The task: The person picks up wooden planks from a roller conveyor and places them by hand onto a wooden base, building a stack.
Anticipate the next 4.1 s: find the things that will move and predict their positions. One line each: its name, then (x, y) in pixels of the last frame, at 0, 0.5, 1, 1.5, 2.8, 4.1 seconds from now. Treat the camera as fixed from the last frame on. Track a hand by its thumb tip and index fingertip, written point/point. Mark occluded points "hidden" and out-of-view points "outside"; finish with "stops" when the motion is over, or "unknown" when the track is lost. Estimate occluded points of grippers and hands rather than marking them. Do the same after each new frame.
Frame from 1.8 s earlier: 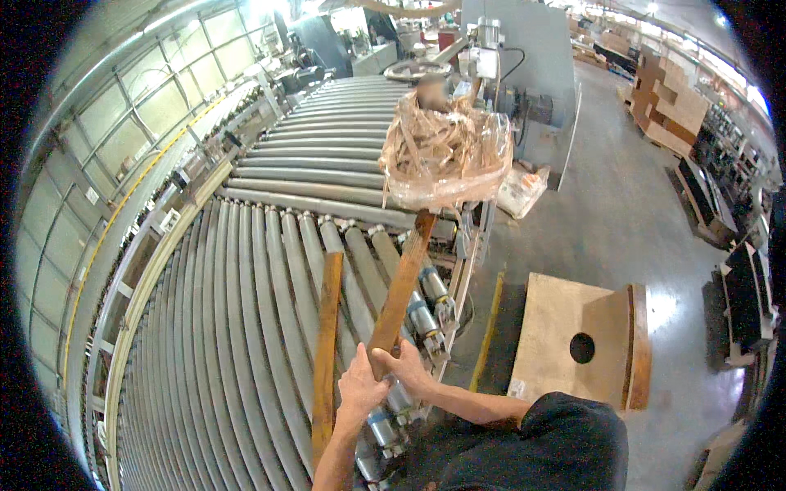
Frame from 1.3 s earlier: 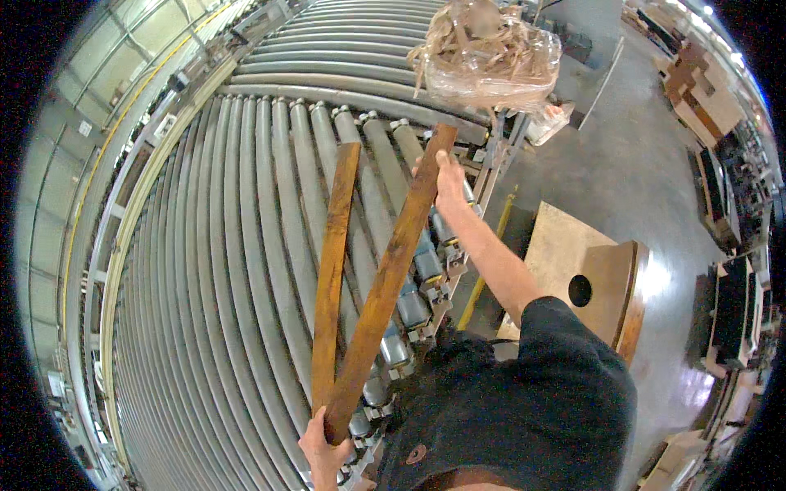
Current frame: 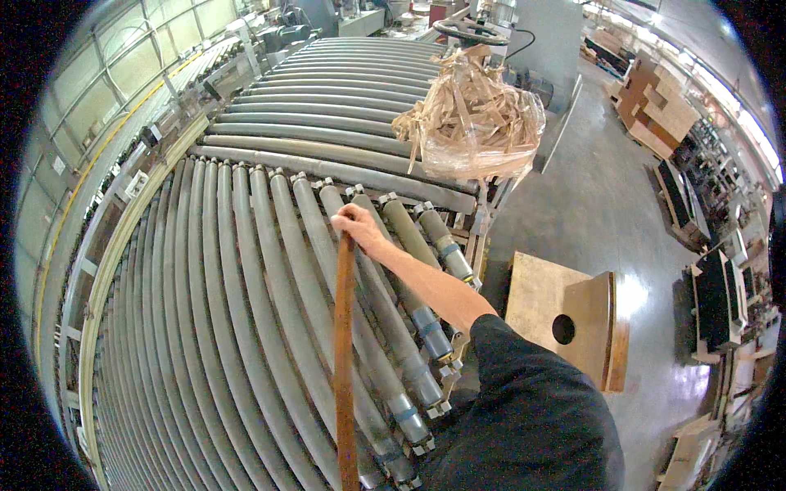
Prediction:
brown wooden plank: (344, 362) (434, 375) (588, 449) (679, 389) (656, 344) (615, 341)
brown wooden plank: (345, 362) (431, 365) (565, 401) (649, 351) (632, 349) hidden
left hand: outside outside outside (626, 444)/(624, 430) (614, 406)/(608, 401) (601, 376)/(592, 376)
right hand: (336, 216)/(337, 217) (493, 168)/(486, 175) (699, 214)/(675, 189) (617, 427)/(597, 410) (633, 374)/(623, 371) (596, 393)/(590, 393)

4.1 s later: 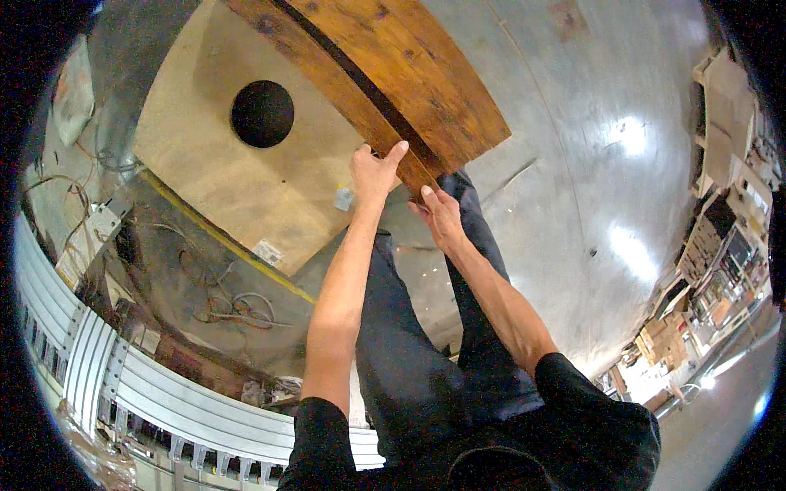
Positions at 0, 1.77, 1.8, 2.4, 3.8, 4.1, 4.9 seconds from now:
brown wooden plank: (332, 80) (354, 81) (352, 85) (360, 84) (304, 77) stops
brown wooden plank: hidden hidden hidden hidden (213, 463) (213, 463) (213, 481)
left hand: (404, 145)/(386, 153) (328, 27)/(287, 60) (331, 29)/(290, 62) (336, 29)/(293, 65) (332, 394)/(333, 390) (292, 461)/(284, 452) (267, 489)/(259, 489)
right hand: (426, 187)/(418, 182) (482, 177)/(478, 174) (473, 199)/(468, 197) (438, 180)/(450, 181) (343, 367)/(339, 347) (366, 371)/(369, 366) (219, 486)/(209, 465)

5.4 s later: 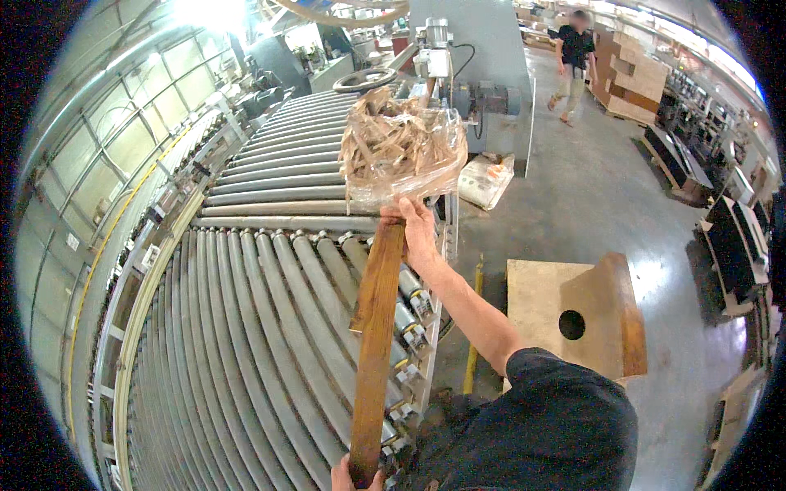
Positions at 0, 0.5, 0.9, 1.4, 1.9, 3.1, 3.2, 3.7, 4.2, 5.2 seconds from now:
brown wooden plank: (375, 350) (357, 385) (309, 395) (325, 356) (332, 378) (324, 434) (323, 440) (308, 461) (317, 450) (325, 432)
brown wooden plank: (367, 276) (367, 276) (367, 276) (355, 353) (346, 370) (322, 435) (315, 442) (286, 482) (289, 482) (302, 432)
brown wooden plank: hidden hidden hidden (381, 231) (381, 231) (377, 252) (389, 244) (280, 370) (277, 448) (286, 423)
left hand: (355, 458)/(355, 455) (369, 465)/(353, 448) (323, 477)/(306, 464) (320, 416)/(312, 403) (343, 451)/(314, 423) (303, 490)/(286, 478) (305, 483)/(286, 470) (304, 479)/(258, 461) (304, 475)/(277, 462) outside
right hand: (402, 200)/(393, 199) (359, 324)/(355, 324) (386, 264)/(397, 263) (382, 283)/(398, 274) (367, 319)/(381, 317) (390, 248)/(366, 245) (399, 240)/(376, 240) (279, 398)/(272, 394) (311, 392)/(298, 381) (366, 289)/(360, 285)

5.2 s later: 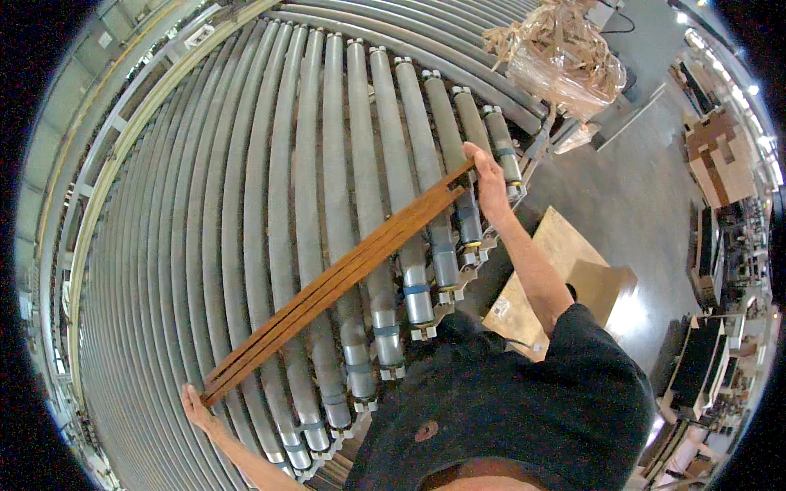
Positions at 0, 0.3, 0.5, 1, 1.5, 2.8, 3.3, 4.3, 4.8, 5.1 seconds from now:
brown wooden plank: hidden hidden hidden (531, 113) (531, 113) (464, 130) (458, 136) (329, 234) (279, 298) (269, 307)
left hand: (189, 387)/(185, 382) (192, 378)/(187, 370) (194, 379)/(185, 369) (198, 378)/(190, 372) (184, 380)/(171, 382) (240, 261)/(229, 232) (296, 227)/(282, 225) (212, 351)/(206, 351) (208, 371)/(207, 368) (200, 370)/(198, 369)
right hand: (480, 152)/(467, 144) (466, 170)/(460, 157) (462, 169)/(455, 157) (457, 162)/(447, 157) (480, 157)/(476, 135) (390, 174)/(391, 164) (407, 166)/(399, 151) (422, 143)/(431, 144) (457, 142)/(448, 141) (457, 144)/(456, 148)

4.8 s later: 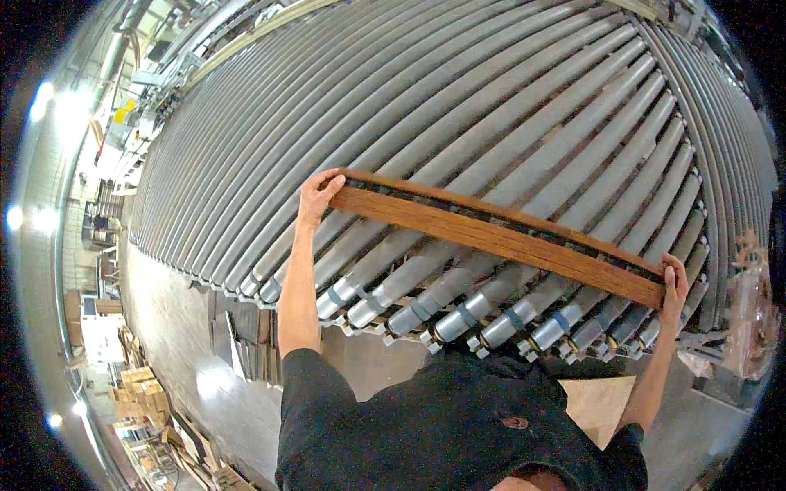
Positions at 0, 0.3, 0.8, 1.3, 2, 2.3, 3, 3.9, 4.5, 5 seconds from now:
brown wooden plank: (497, 241) (493, 237) (496, 237) (503, 245) (510, 236) (499, 230) (499, 230) (499, 230) (486, 246) (514, 237)
brown wooden plank: (504, 212) (486, 207) (490, 221) hidden hidden hidden hidden hidden hidden hidden
brown wooden plank: hidden hidden hidden (716, 296) (713, 301) (708, 265) (618, 211) (534, 219) (471, 217) hidden
left hand: (343, 177)/(341, 173) (336, 169)/(333, 167) (340, 167)/(339, 165) (319, 173)/(313, 164) (399, 240)/(408, 204) (431, 221)/(431, 160) (396, 138)/(404, 133) (314, 169)/(320, 165) (321, 163)/(333, 174) (436, 247)/(460, 199)
right hand: (671, 265)/(666, 256) (669, 265)/(664, 266) (675, 296)/(671, 272) (660, 276)/(653, 268) (689, 303)/(689, 280) (642, 235)/(644, 212) (657, 244)/(660, 229) (665, 259)/(654, 244) (679, 281)/(669, 267) (681, 273)/(661, 263)

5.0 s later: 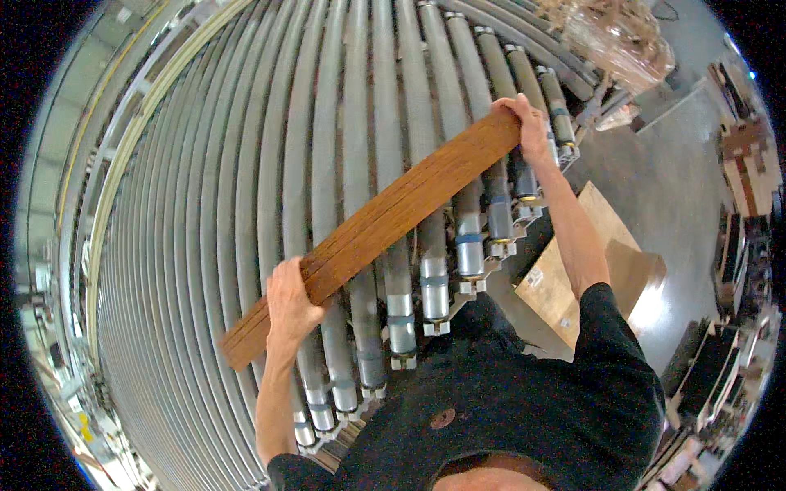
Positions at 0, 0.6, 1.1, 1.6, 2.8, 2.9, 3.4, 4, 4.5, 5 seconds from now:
brown wooden plank: (381, 223) (372, 207) (393, 309) (556, 310) (581, 300) (584, 295) (580, 305) (573, 309) (562, 305) (552, 300)
left hand: (330, 303)/(303, 255) (328, 289)/(310, 262) (339, 376)/(381, 316) (639, 397)/(669, 368) (617, 308)/(611, 305) (617, 305)/(611, 302) (609, 298)/(606, 299) (611, 298)/(605, 293) (606, 282)/(603, 282) (614, 282)/(614, 282)
right hand: (519, 94)/(497, 107) (425, 228)/(394, 187) (472, 393)/(494, 354) (574, 434)/(593, 404) (576, 364)/(569, 364) (577, 360)/(570, 360) (577, 350)/(570, 349) (576, 347)/(572, 345) (576, 342)/(572, 342) (585, 340)/(578, 342)

